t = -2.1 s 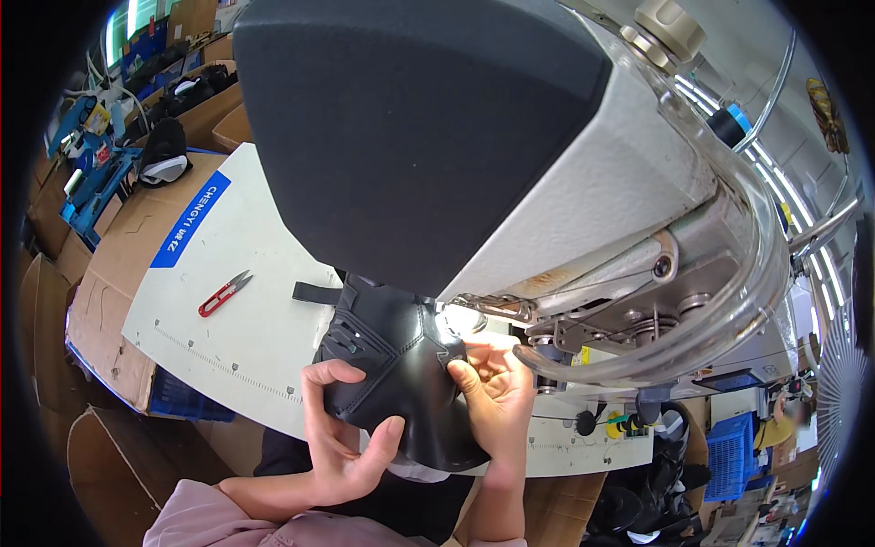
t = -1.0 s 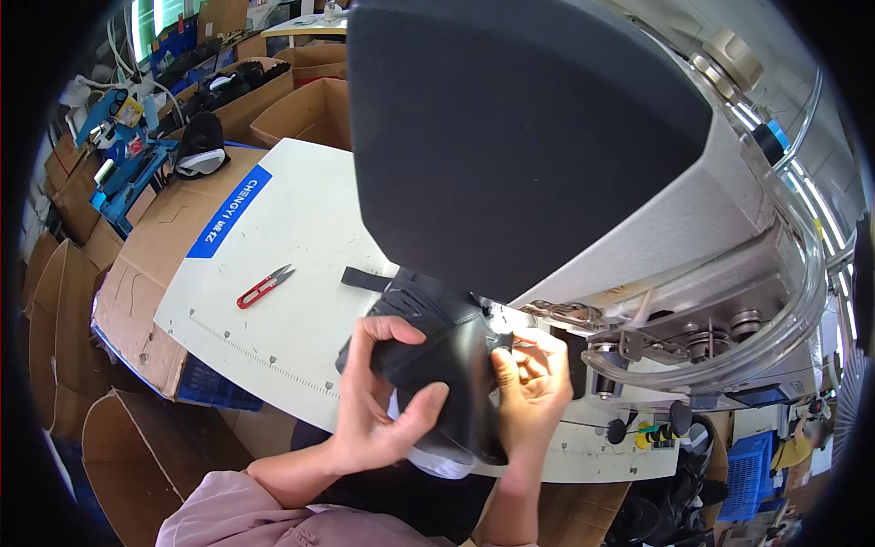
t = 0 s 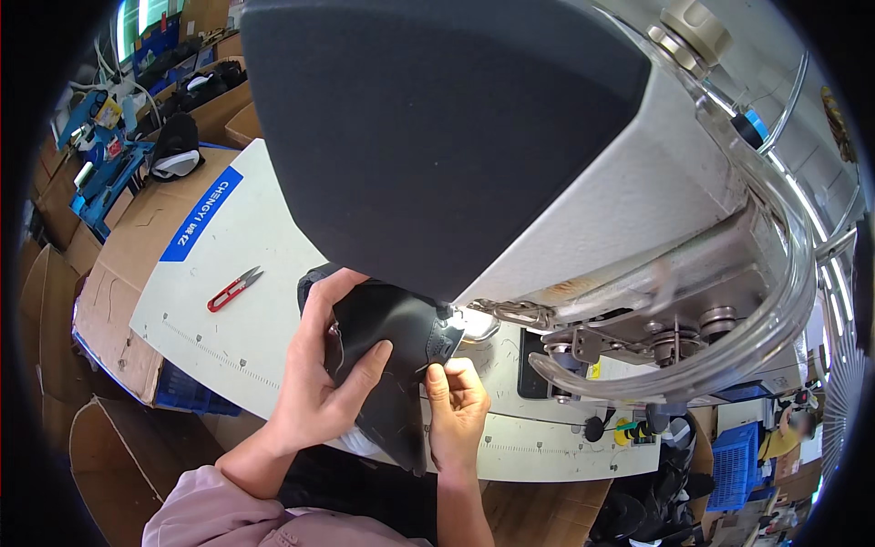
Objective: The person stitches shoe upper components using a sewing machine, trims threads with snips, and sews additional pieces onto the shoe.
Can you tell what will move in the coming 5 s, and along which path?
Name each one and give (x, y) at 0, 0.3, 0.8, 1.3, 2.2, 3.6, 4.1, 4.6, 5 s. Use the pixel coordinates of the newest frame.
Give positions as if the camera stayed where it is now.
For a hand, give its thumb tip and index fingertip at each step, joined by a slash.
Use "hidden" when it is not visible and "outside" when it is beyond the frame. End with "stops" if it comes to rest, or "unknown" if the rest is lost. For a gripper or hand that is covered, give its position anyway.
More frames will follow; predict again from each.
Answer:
black leather shoe upper with white lining: (383, 353) (373, 342) (360, 325) (352, 314) (387, 339) (389, 363) (382, 351) (391, 373) (385, 377)
left hand: (380, 346)/(367, 276) (370, 318)/(367, 255) (375, 282)/(390, 248) (363, 259)/(381, 236) (369, 304)/(368, 260) (426, 308)/(411, 282) (423, 297)/(412, 280) (439, 352)/(416, 328) (445, 352)/(408, 323)
right hand: (432, 368)/(433, 375) (423, 365)/(422, 376) (414, 350)/(408, 361) (407, 340)/(402, 339) (427, 365)/(432, 349) (454, 370)/(482, 377) (439, 370)/(455, 363) (440, 400)/(422, 413) (429, 405)/(427, 433)

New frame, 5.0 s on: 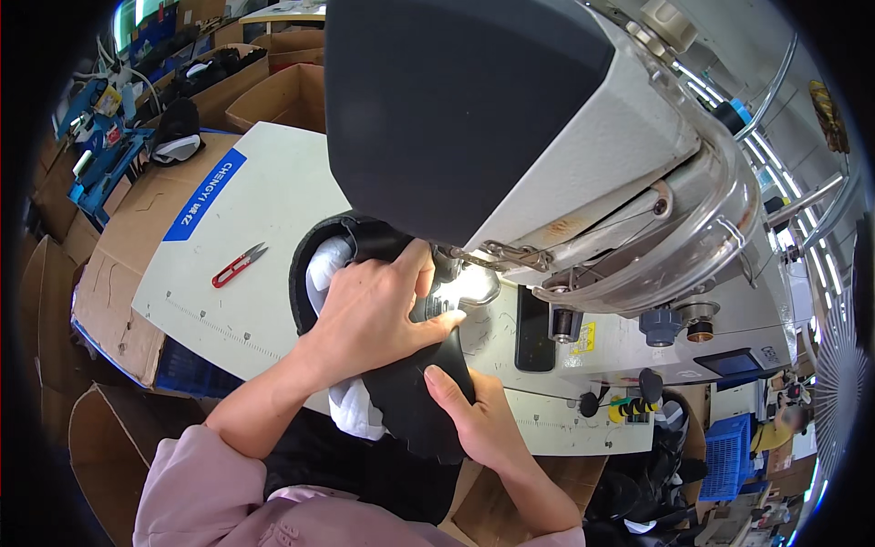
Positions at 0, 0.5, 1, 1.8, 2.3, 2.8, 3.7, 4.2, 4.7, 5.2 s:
black leather shoe upper with white lining: (390, 342) (385, 342) (385, 332) (397, 330) (396, 324) (393, 314) (401, 312) (404, 312) (290, 365) (308, 357)
left hand: (447, 317)/(412, 289) (441, 313)/(418, 284) (427, 311)/(414, 293) (429, 281)/(412, 283) (420, 275)/(427, 242) (410, 260)/(423, 242) (406, 275)/(387, 273) (434, 331)/(425, 301) (252, 279)/(249, 243) (247, 321)/(284, 341)
right hand: (432, 368)/(429, 399) (428, 364)/(426, 396) (437, 364)/(432, 396) (447, 344)/(437, 382) (451, 337)/(437, 369) (447, 321)/(423, 346) (451, 320)/(427, 321) (466, 305)/(433, 328) (330, 413)/(340, 359) (354, 380)/(373, 372)

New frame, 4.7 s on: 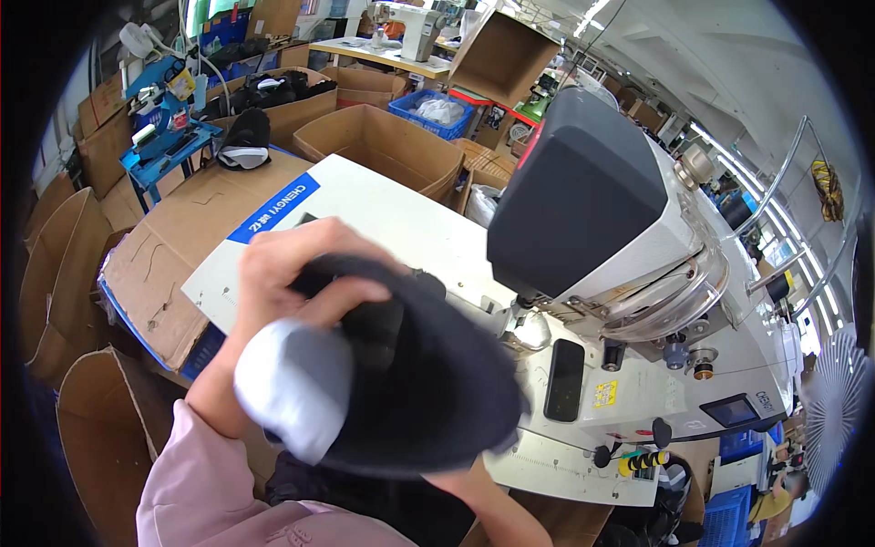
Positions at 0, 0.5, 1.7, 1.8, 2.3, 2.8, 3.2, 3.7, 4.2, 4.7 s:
black leather shoe upper with white lining: (390, 369) (387, 371) (457, 350) (456, 343) (462, 342) (449, 337) stops
left hand: (385, 291)/(397, 262) (348, 327)/(360, 355) (495, 301)/(498, 296) (493, 302)/(503, 294) (488, 320)/(488, 297) (505, 338)/(472, 311) (490, 323)/(486, 317) (496, 316)/(492, 315) stops
right hand: (399, 422)/(424, 374) (420, 399)/(442, 392) (502, 370)/(517, 373) (499, 366)/(514, 371) (498, 364)/(496, 362) (478, 358)/(477, 361) (484, 363)/(482, 358) (489, 364)/(489, 356) stops

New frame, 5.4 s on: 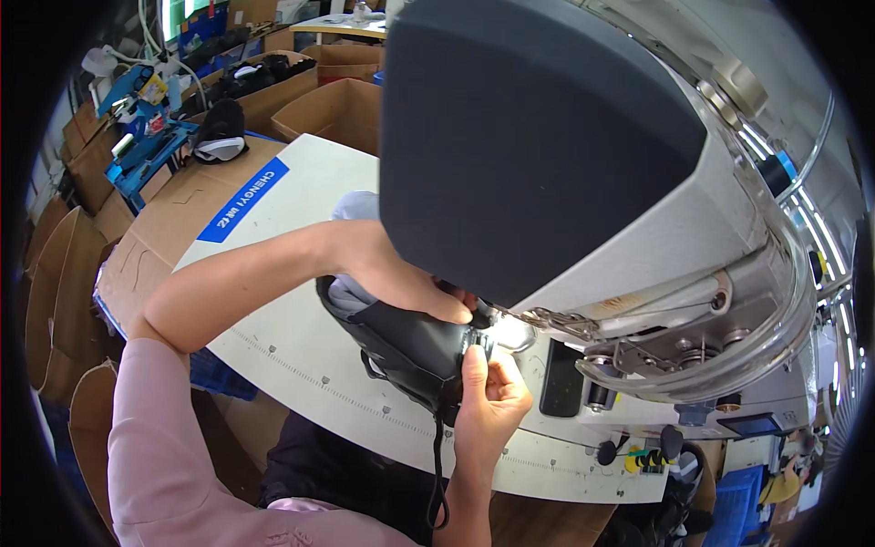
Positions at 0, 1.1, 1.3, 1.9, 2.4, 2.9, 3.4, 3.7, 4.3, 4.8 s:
black leather shoe upper with white lining: (403, 325) (423, 362) (421, 357) (427, 360) (431, 358) (429, 353) (430, 356) (438, 360) (446, 362) (443, 367)
left hand: (461, 308)/(459, 303) (474, 390)/(469, 359) (470, 382)/(466, 354) (459, 357)/(455, 335) (457, 334)/(461, 321) (459, 324)/(466, 313) (462, 319)/(469, 308) (464, 326)/(472, 308) (476, 360)/(462, 330) (474, 347)/(460, 325)
right hand: (472, 356)/(469, 357) (487, 404)/(496, 408) (482, 408)/(490, 413) (468, 394)/(477, 400) (468, 378)/(473, 389) (477, 364)/(478, 374) (481, 359)/(483, 367) (488, 362)/(492, 369) (513, 360)/(516, 362) (523, 350)/(531, 356)

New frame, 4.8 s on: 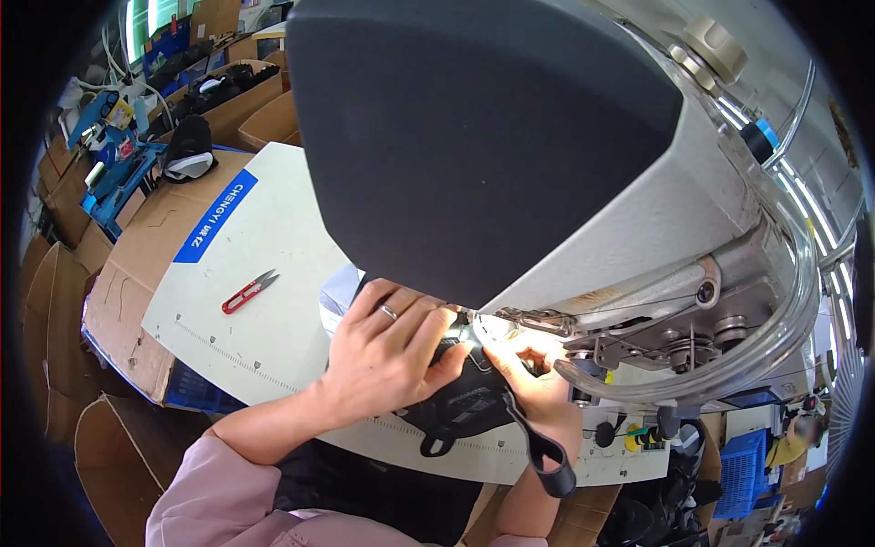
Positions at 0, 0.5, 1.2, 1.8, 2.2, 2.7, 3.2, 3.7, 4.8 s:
black leather shoe upper with white lining: (427, 366) (424, 365) (397, 337) (398, 326) (396, 312) (387, 300) (403, 320) (399, 316) (399, 329)
left hand: (455, 344)/(437, 323) (443, 324)/(440, 288) (474, 410)/(483, 392) (433, 394)/(448, 395) (421, 386)/(435, 376) (425, 380)/(418, 363) (442, 400)/(465, 388) (449, 399)/(464, 387) (492, 396)/(509, 378)
right hand: (507, 341)/(515, 345) (479, 352)/(493, 364) (507, 269)/(518, 262) (499, 306)/(515, 291) (503, 317)/(526, 300) (506, 317)/(514, 320) (501, 311)/(510, 312) unknown

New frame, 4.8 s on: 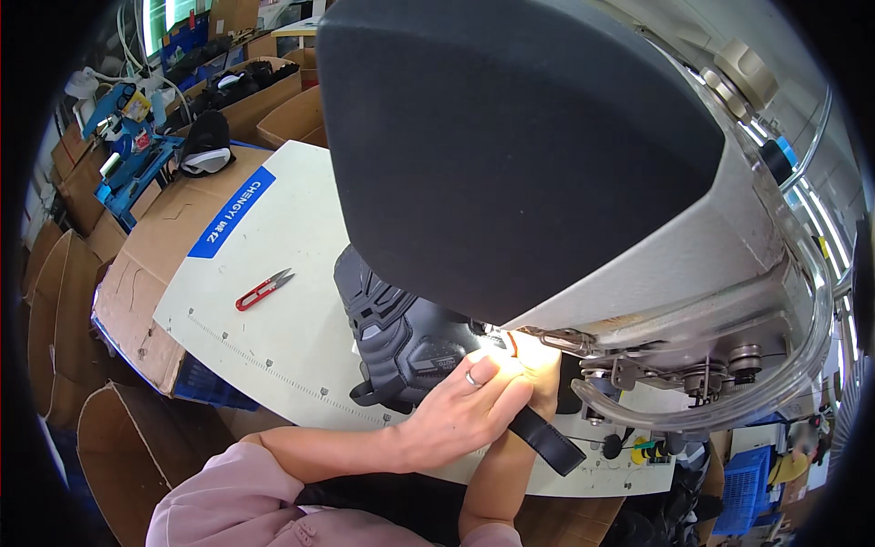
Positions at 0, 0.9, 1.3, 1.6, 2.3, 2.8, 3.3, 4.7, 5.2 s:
black leather shoe upper with white lining: (410, 335) (411, 330) (412, 315) (408, 309) (404, 308) (400, 311) (398, 315) (398, 309) (405, 313)
left hand: (500, 406)/(518, 389) (484, 407)/(496, 392) (430, 388)/(438, 374) (429, 379)/(437, 368) (435, 374)/(456, 360) (434, 374)/(462, 358) (435, 373)/(470, 354) (431, 355)/(469, 336) (431, 393)/(452, 383)

